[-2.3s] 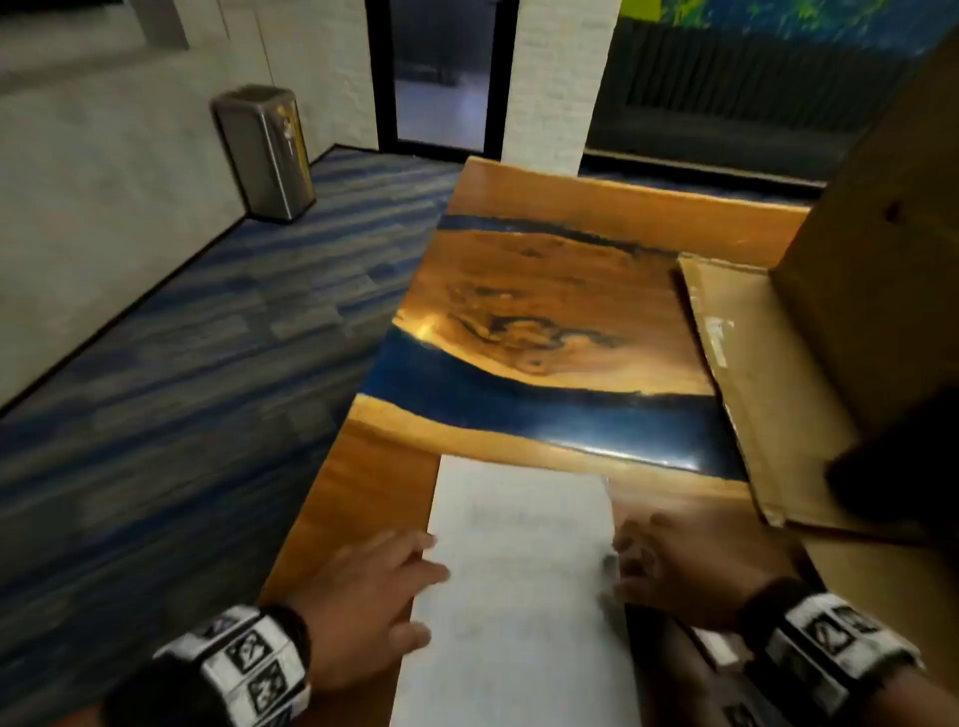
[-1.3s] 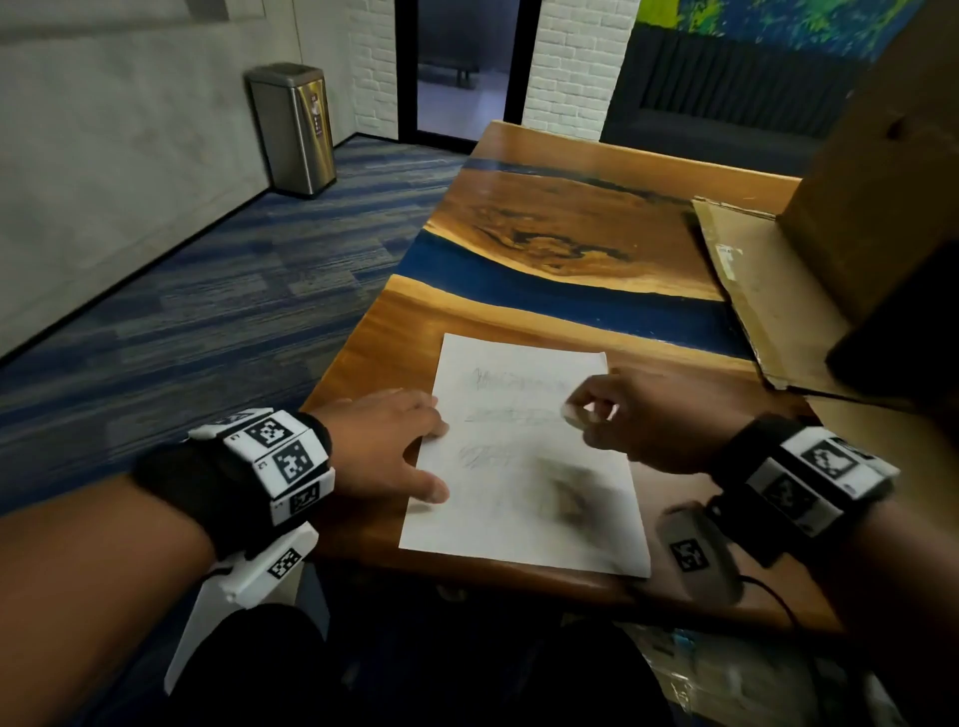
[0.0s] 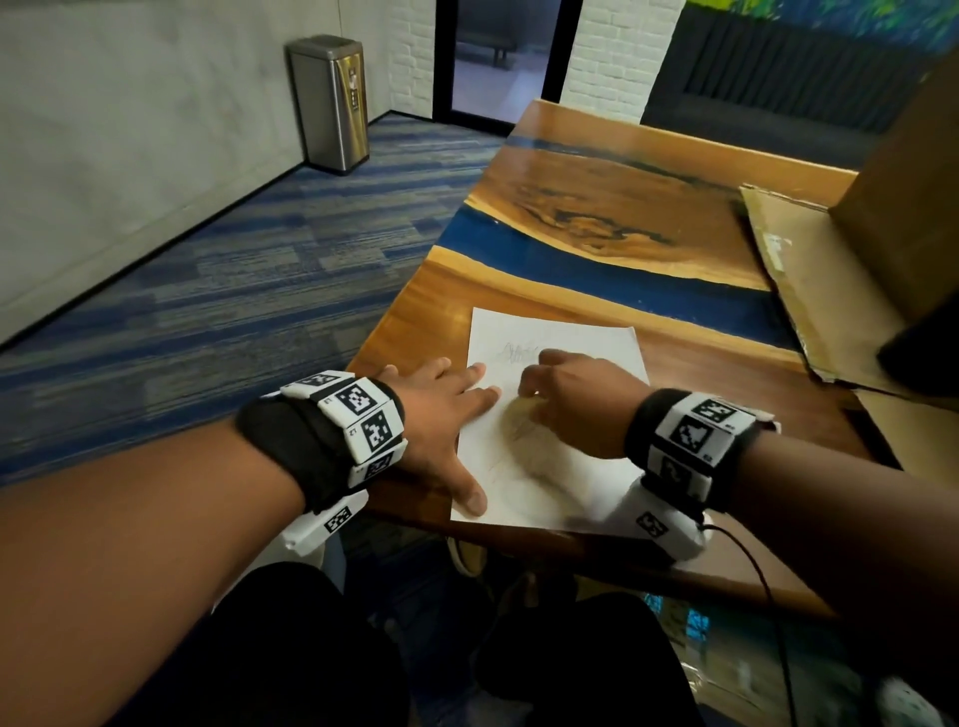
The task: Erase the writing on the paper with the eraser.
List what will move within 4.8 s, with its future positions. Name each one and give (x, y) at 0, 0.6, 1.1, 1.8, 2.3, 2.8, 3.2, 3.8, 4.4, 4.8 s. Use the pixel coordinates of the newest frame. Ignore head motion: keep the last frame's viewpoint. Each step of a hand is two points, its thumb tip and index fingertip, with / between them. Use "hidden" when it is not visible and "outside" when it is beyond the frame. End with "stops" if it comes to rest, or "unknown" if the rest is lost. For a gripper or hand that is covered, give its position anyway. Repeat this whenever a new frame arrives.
small white eraser: hidden hidden hidden hidden hidden hidden (544, 434) (549, 425) (550, 428) (562, 422)
left hand: (484, 509)/(495, 387) (492, 507)/(507, 391) (500, 503)/(510, 388) (497, 508)/(519, 393) (496, 509)/(517, 396) (513, 509)/(526, 402) (516, 508)/(525, 397) (516, 510)/(525, 397) (510, 512)/(525, 399) (518, 512)/(517, 404)
right hand: (524, 406)/(513, 394) (531, 440)/(515, 418) (531, 444)/(510, 420) (534, 468)/(513, 441) (543, 440)/(525, 417) (513, 476)/(501, 454) (547, 440)/(540, 427) (550, 431)/(543, 419) (549, 433)/(547, 423) (573, 423)/(569, 410)

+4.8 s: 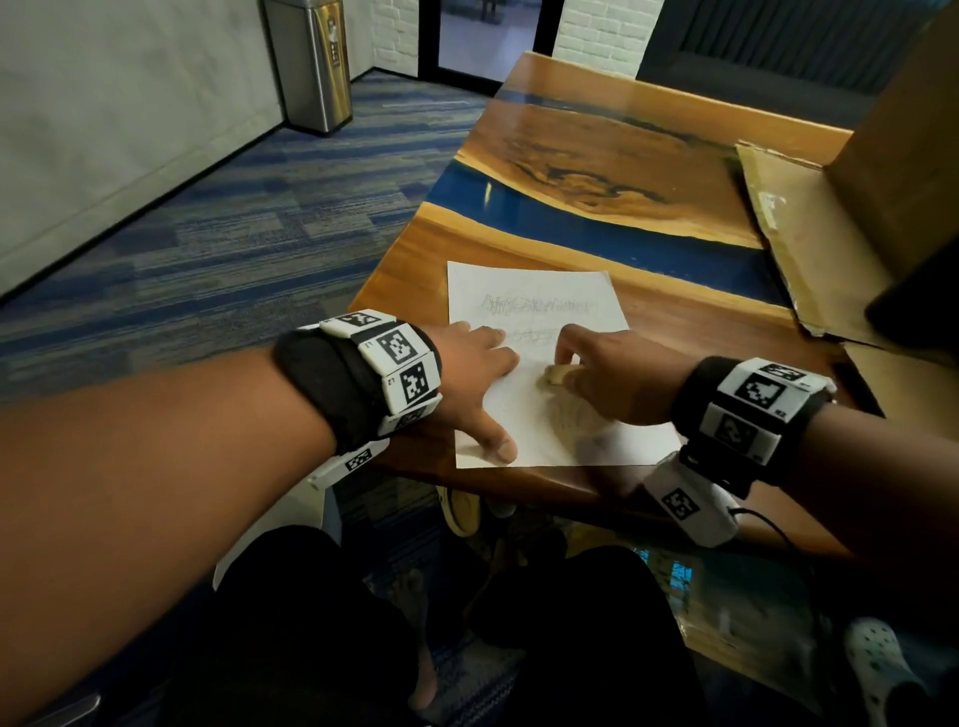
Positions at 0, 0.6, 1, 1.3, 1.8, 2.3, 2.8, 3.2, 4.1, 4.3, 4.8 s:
small white eraser: (554, 375) (514, 426) (545, 374) (551, 376) (547, 387) (526, 427) (518, 441) (536, 396) (536, 388) (517, 444) (538, 410)
left hand: (511, 460)/(510, 359) (494, 462)/(524, 366) (496, 460)/(529, 361) (498, 464)/(532, 363) (501, 463)/(536, 363) (492, 465)/(535, 367) (509, 470)/(523, 370) (499, 466)/(529, 365) (498, 468)/(531, 365) (499, 469)/(539, 371) (498, 469)/(542, 378)
right hand: (565, 375)/(561, 363) (525, 419)/(516, 411) (548, 375)/(545, 372) (555, 376)/(547, 372) (548, 388)/(544, 383) (535, 420)/(526, 413) (526, 434)/(519, 423) (536, 396)/(532, 386) (538, 387)/(538, 380) (529, 439)/(517, 434) (539, 409)/(531, 395)

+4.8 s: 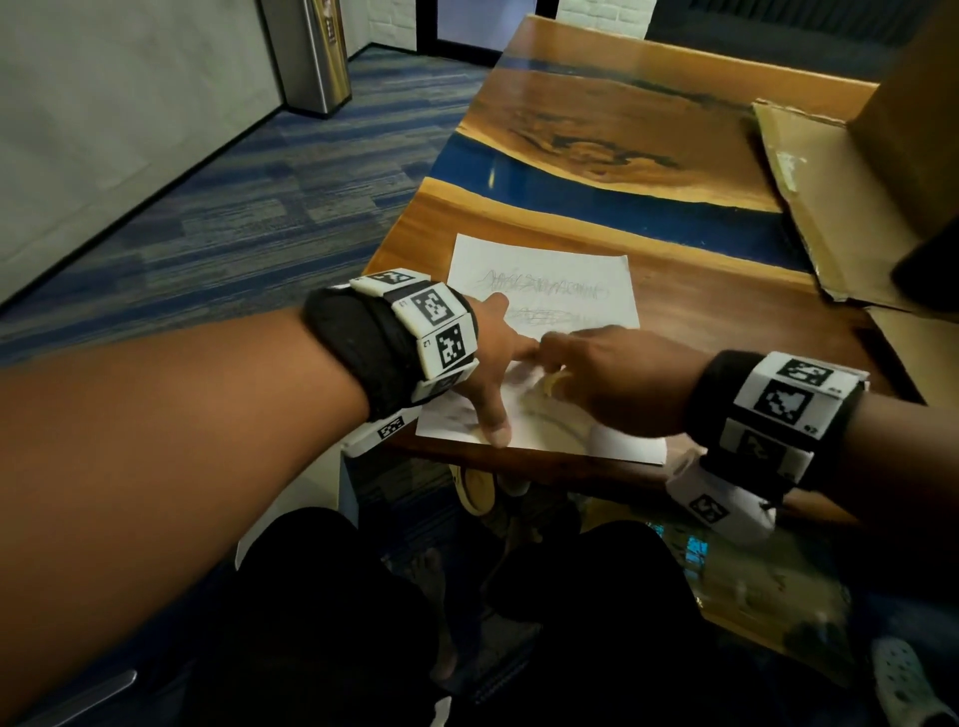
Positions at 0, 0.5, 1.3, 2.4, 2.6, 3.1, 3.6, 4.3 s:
small white eraser: (548, 385) (569, 368) (587, 366) (562, 398) (581, 374) (539, 421) (582, 380) hidden
left hand: (509, 446)/(552, 353) (512, 446)/(552, 342) (530, 442)/(552, 336) (531, 448)/(554, 336) (530, 446)/(553, 335) (530, 451)/(557, 340) (518, 449)/(551, 339) (521, 456)/(549, 341)
right hand: (550, 385)/(541, 371) (570, 373)/(570, 368) (585, 368)/(598, 360) (566, 401)/(549, 381) (584, 385)/(567, 367) (542, 423)/(525, 402) (587, 385)/(573, 369) (537, 428)/(522, 400)

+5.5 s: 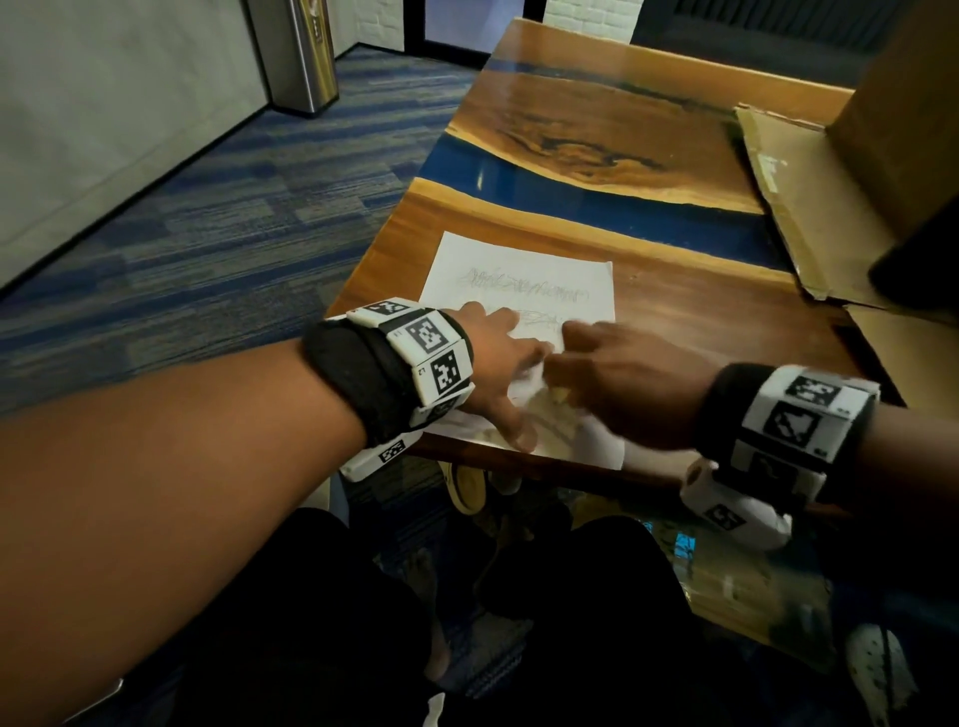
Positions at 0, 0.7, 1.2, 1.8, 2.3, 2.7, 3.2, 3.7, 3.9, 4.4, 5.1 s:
small white eraser: (557, 394) (546, 421) (569, 398) (585, 362) (573, 384) (554, 428) (578, 382) (585, 382) (571, 422) (587, 391) (580, 426)
left hand: (532, 448)/(543, 347) (534, 448)/(546, 344) (537, 448)/(552, 349) (555, 438)/(561, 348) (553, 447)/(558, 353) (549, 450)/(557, 354) (553, 449)/(562, 353) (552, 449)/(564, 354) (552, 452)/(569, 354) (560, 453)/(568, 351) (573, 452)/(575, 350)
right hand: (568, 397)/(546, 384) (564, 424)/(542, 418) (584, 399)/(561, 390) (587, 356)/(581, 355) (575, 384)/(566, 373) (560, 417)/(548, 413) (580, 380)/(570, 373) (588, 383)/(573, 377) (578, 424)/(564, 426) (594, 384)/(582, 378) (587, 423)/(577, 418)

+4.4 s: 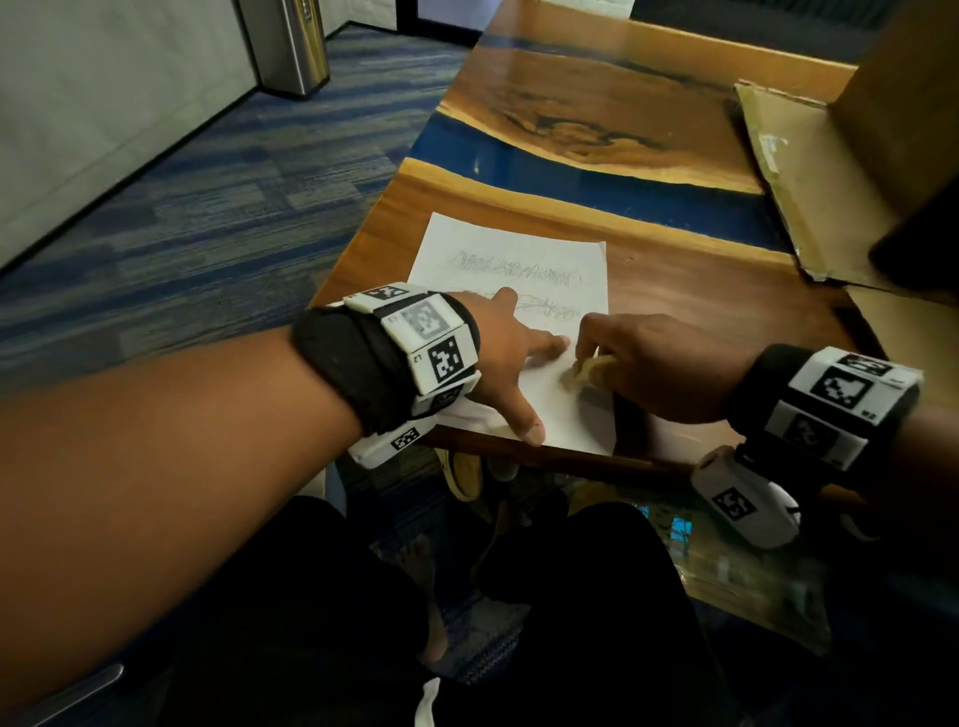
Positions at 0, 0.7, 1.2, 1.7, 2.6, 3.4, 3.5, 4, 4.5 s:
white paper sheet with pencil writing: (505, 325) (505, 325) (505, 325) (504, 324) (498, 340) (497, 361) stops
small white eraser: (581, 375) (574, 411) (575, 393) (598, 378) (596, 342) (573, 363) (591, 339) (587, 379) (579, 370)
left hand: (554, 438)/(563, 335) (567, 437)/(570, 333) (567, 436)/(569, 338) (565, 438)/(573, 332) (538, 423)/(525, 343) (510, 431)/(553, 322) (509, 430)/(554, 320) (515, 431)/(568, 323) (511, 431)/(566, 324)
right hand: (588, 368)/(577, 362) (581, 407)/(571, 403) (579, 391)/(570, 389) (600, 382)/(586, 381) (593, 344)/(596, 349) (579, 360)/(567, 355) (600, 334)/(589, 333) (592, 382)/(582, 377) (580, 374)/(575, 371)

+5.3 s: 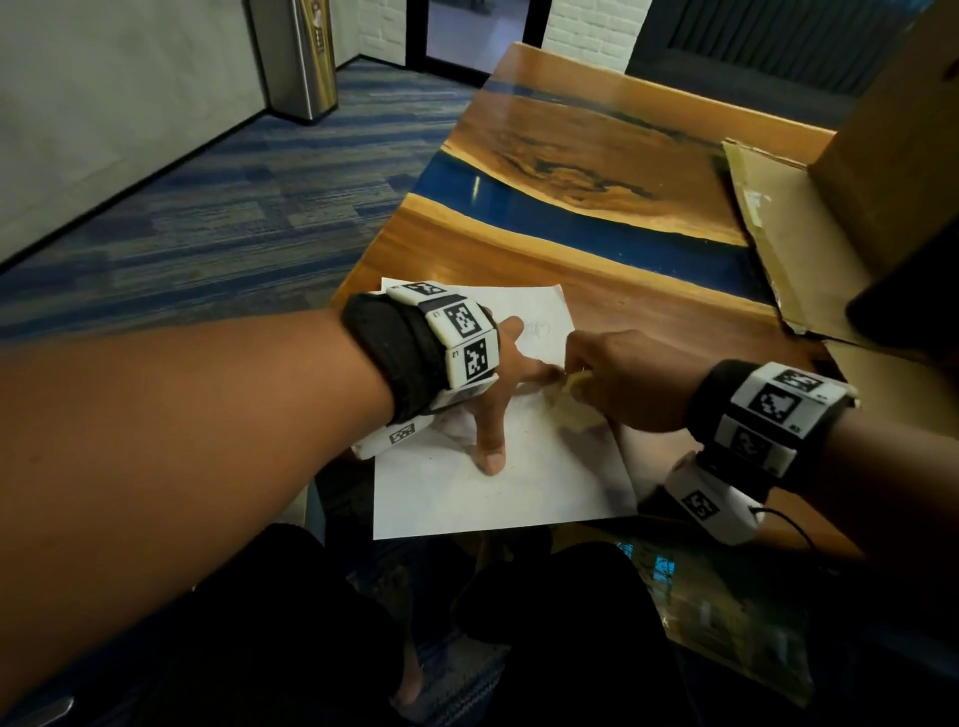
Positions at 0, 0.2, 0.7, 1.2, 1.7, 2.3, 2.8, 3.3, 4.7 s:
small white eraser: (571, 384) (565, 406) (553, 411) (544, 409) (565, 374) (558, 374) (555, 406) (547, 371) (571, 367)
left hand: (501, 468)/(561, 364) (501, 476)/(561, 369) (499, 469)/(540, 355) (498, 471)/(536, 361) (500, 468)/(536, 357) (503, 474)/(536, 359) (503, 476)/(534, 366) (499, 467)/(526, 353) (486, 453)/(510, 348)
right hand: (570, 388)/(565, 383) (565, 409)/(559, 404) (552, 409)/(553, 403) (550, 409)/(540, 399) (565, 375)/(564, 367) (558, 378)/(554, 367) (563, 413)/(549, 402) (548, 377)/(546, 365) (570, 365)/(576, 361)

